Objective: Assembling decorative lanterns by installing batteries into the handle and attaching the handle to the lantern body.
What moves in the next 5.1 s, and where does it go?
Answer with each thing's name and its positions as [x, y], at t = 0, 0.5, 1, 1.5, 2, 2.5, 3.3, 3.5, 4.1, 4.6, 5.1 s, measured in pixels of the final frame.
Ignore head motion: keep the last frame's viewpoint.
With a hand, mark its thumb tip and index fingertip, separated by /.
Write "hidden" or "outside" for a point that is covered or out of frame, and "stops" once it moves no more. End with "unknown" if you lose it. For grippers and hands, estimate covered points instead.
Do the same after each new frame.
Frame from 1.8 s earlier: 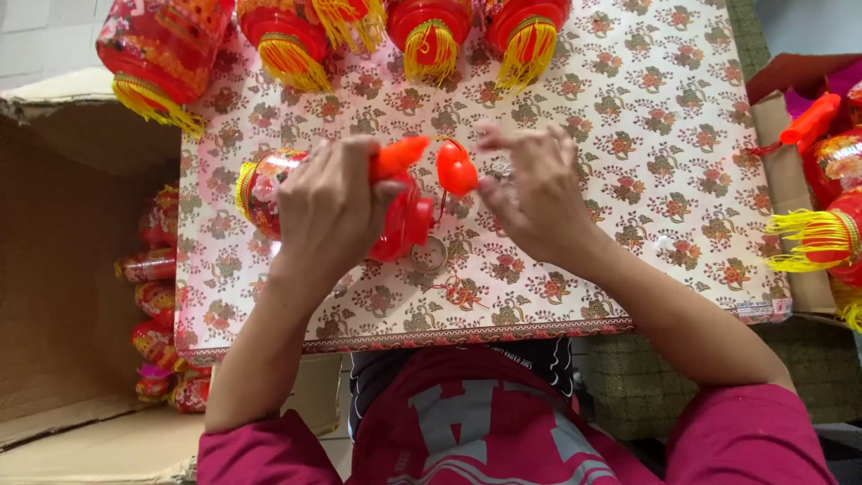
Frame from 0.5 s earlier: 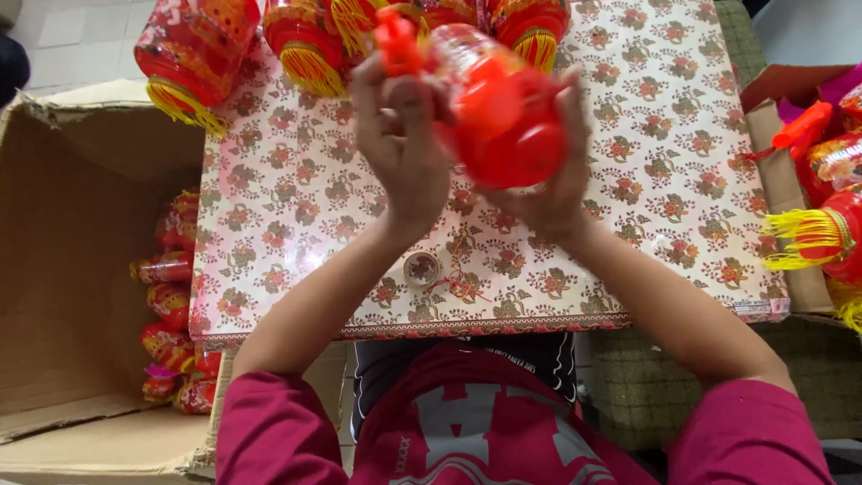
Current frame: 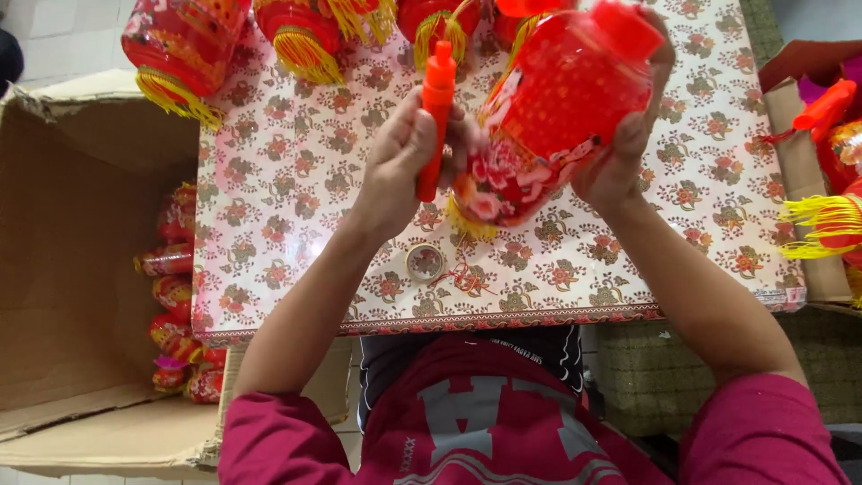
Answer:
red lantern with yellow tassel: [555, 119] [536, 130] [539, 132] [513, 125] [456, 131] [439, 101] stops
orange tube lantern handle: [435, 121] [446, 131] [446, 131] [406, 94] [401, 129] [462, 181] [466, 188] [461, 185] [464, 192] [467, 191] [468, 199]
left hand: [433, 116]/[462, 125] [442, 126]/[468, 141] [447, 126]/[465, 144] [419, 103]/[422, 100] [432, 118]/[428, 90] [457, 167]/[462, 168] [482, 198]/[461, 165] [465, 185]/[470, 175] [476, 202]/[476, 170] [469, 182]/[466, 170] [488, 226]/[461, 182]
right hand: [619, 119]/[644, 21] [606, 134]/[602, 33] [595, 133]/[594, 45] [557, 114]/[570, 59] [513, 128]/[521, 123] [483, 194]/[493, 178] [486, 197]/[489, 179] [485, 197]/[485, 176] [484, 208]/[489, 178] [486, 208]/[486, 180] [479, 200]/[480, 188]

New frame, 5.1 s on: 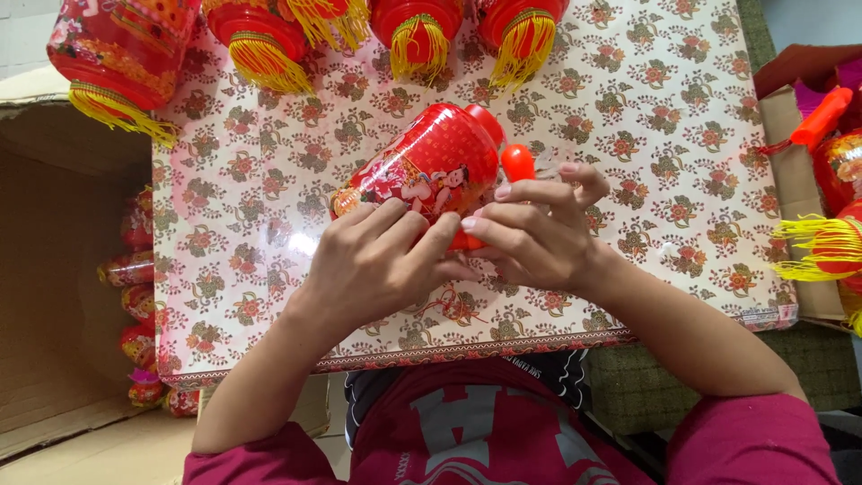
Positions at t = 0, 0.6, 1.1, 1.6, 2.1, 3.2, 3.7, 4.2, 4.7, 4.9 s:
orange tube lantern handle: [458, 238] [457, 238] [452, 250] [454, 256] [452, 245] [455, 254] [459, 255] [435, 275] [441, 252] [444, 249]
blue and white battery: hidden hidden hidden hidden hidden hidden hidden [459, 272] [457, 252] [458, 247]
left hand: [481, 270]/[450, 221] [468, 250]/[458, 214] [478, 264]/[443, 235] [461, 269]/[454, 239] [455, 243]/[453, 222] [460, 263]/[462, 220] [452, 249]/[471, 217] [447, 290]/[434, 259] [458, 264]/[447, 235] [460, 261]/[442, 237]
right hand: [469, 238]/[470, 225] [467, 247]/[469, 231] [499, 265]/[470, 250] [470, 274]/[467, 264] [497, 254]/[469, 245] [477, 271]/[469, 252] [491, 260]/[474, 251] [471, 278]/[481, 268] [477, 205]/[463, 202] [454, 236]/[457, 218]

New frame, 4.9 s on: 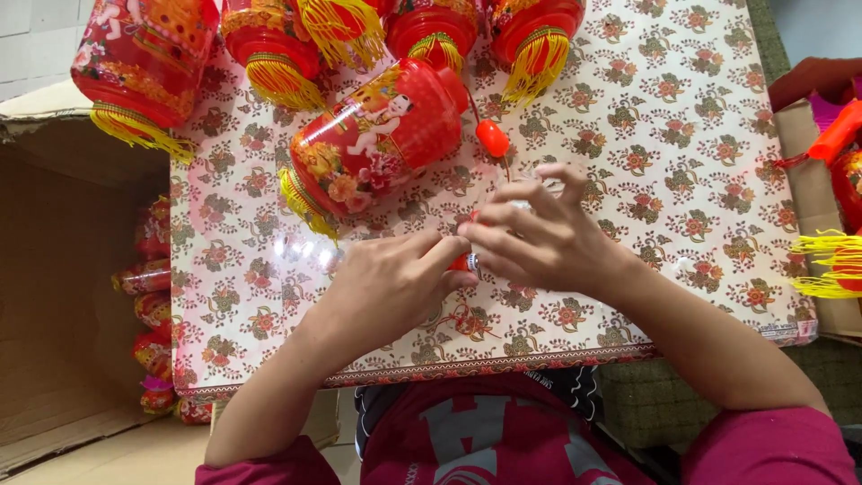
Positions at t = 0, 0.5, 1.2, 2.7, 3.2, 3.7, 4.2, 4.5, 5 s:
orange tube lantern handle: [457, 263] [453, 258] [404, 238] [402, 213] [400, 202] [416, 216] [447, 213] [454, 226] [456, 222]
blue and white battery: [471, 261] [477, 261] [441, 282] hidden [466, 239] stops
left hand: [473, 275]/[455, 251] [472, 281]/[462, 254] [436, 250]/[431, 217] [446, 231]/[468, 241] [429, 203]/[401, 174] [450, 221]/[418, 188] [456, 221]/[455, 195] [460, 236]/[453, 216] [465, 234]/[459, 209]
right hand: [466, 249]/[470, 232] [488, 261]/[482, 263] [460, 295]/[450, 293] [473, 246]/[456, 219] [484, 238]/[480, 226] [470, 251]/[470, 247] [527, 212]/[511, 190] [510, 232]/[493, 216] [497, 212]/[492, 192]

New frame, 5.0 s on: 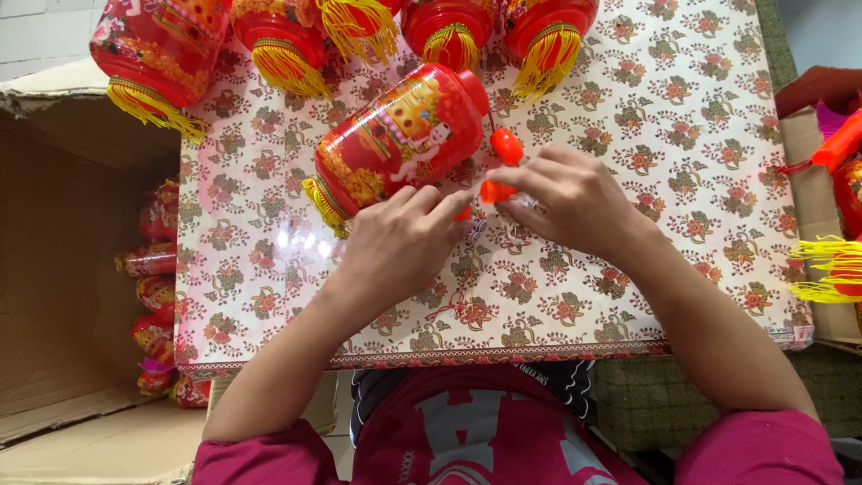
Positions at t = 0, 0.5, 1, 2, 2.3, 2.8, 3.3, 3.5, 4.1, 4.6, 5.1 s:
orange tube lantern handle: [461, 213] [463, 216] [459, 235] [461, 220] [466, 217] [467, 218] [469, 219] [468, 229] [464, 224] [472, 211] [482, 218]
left hand: [470, 225]/[465, 200] [470, 227]/[466, 205] [476, 245]/[468, 228] [472, 238]/[446, 207] [476, 229]/[448, 212] [475, 227]/[464, 208] [474, 228]/[464, 212] [466, 234]/[462, 214] [473, 234]/[463, 207] [478, 222]/[473, 194] [489, 231]/[476, 204]
right hand: [502, 206]/[497, 187] [495, 219]/[488, 206] [491, 226]/[484, 219] [498, 221]/[502, 196] [498, 221]/[504, 198] [500, 224]/[504, 195] [497, 228]/[505, 200] [497, 232]/[509, 209] [493, 228]/[506, 205] [498, 207]/[504, 191] [503, 215]/[509, 203]

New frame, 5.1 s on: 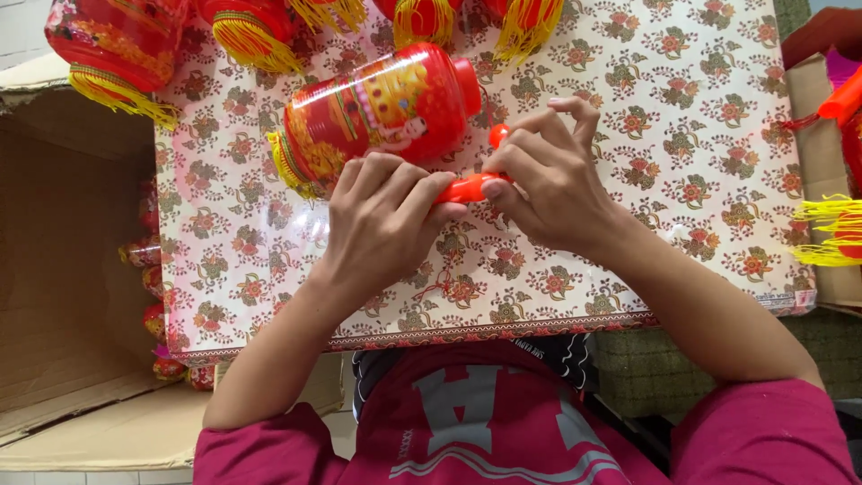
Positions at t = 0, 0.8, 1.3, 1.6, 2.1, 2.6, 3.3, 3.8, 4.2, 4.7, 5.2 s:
red lantern with yellow tassel: [377, 115] [400, 60] [415, 98] [480, 149] [481, 150] [478, 162] [504, 161] [443, 102] [496, 182] [475, 140] [480, 155]
orange tube lantern handle: [458, 191] [369, 139] [312, 119] [385, 154] [387, 153] [401, 166] [409, 181] [359, 152] [398, 196] [398, 176] [381, 184]
white frayed cloth: hidden [501, 184] [537, 150] [571, 117] [523, 66] [559, 79] [609, 41] [437, 242] [604, 72] [524, 112] [574, 98]
left hand: [465, 206]/[451, 177] [407, 125]/[349, 103] [369, 137]/[372, 130] [445, 187]/[437, 176] [447, 195]/[457, 184] [464, 229]/[426, 125] [457, 216]/[457, 106] [423, 201]/[432, 130] [443, 258]/[478, 154] [466, 225]/[444, 127] [452, 243]/[440, 107]
right hand: [479, 187]/[489, 174] [522, 146]/[523, 131] [509, 152]/[510, 150] [545, 133]/[565, 123] [519, 222]/[475, 148] [513, 211]/[567, 83] [549, 181]/[615, 72] [475, 302]/[440, 273] [553, 234]/[606, 108] [490, 279]/[513, 122] [515, 279]/[543, 146]

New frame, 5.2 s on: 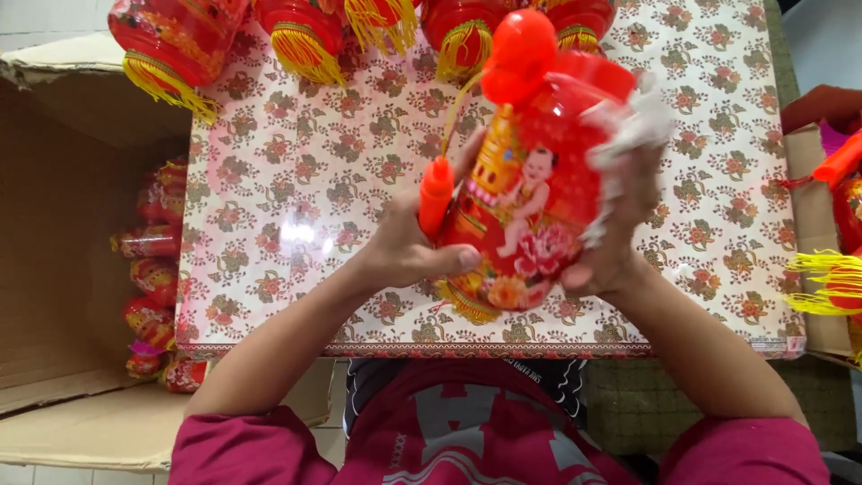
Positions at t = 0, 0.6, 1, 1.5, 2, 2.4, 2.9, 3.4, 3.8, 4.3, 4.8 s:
red lantern with yellow tassel: [539, 182] [512, 151] [531, 175] [533, 162] [514, 149] [546, 180] [449, 149] [538, 203] [532, 192] [523, 201] [426, 131]
orange tube lantern handle: [434, 199] [413, 171] [424, 194] [433, 188] [416, 170] [446, 194] [448, 192] [450, 190] [435, 211] [427, 199] [333, 138]
white frayed cloth: [626, 141] [567, 180] [636, 156] [633, 133] [557, 195] [650, 143] [548, 231] [638, 159] [625, 163] [610, 210] [533, 202]
left hand: [495, 260]/[496, 136] [493, 225]/[497, 170] [483, 255]/[504, 191] [506, 242]/[513, 179] [443, 204]/[480, 159] [462, 238]/[506, 194] [447, 209]/[494, 187] [488, 235]/[513, 201] [513, 278]/[509, 207] [472, 237]/[477, 215] [347, 148]/[434, 114]
right hand: [549, 301]/[595, 181] [510, 324]/[518, 229] [540, 312]/[557, 223] [538, 336]/[545, 190] [526, 315]/[505, 221] [547, 301]/[590, 180] [497, 358]/[496, 229] [514, 291]/[567, 167] [502, 300]/[564, 188] [544, 302]/[519, 188] [556, 299]/[490, 212]

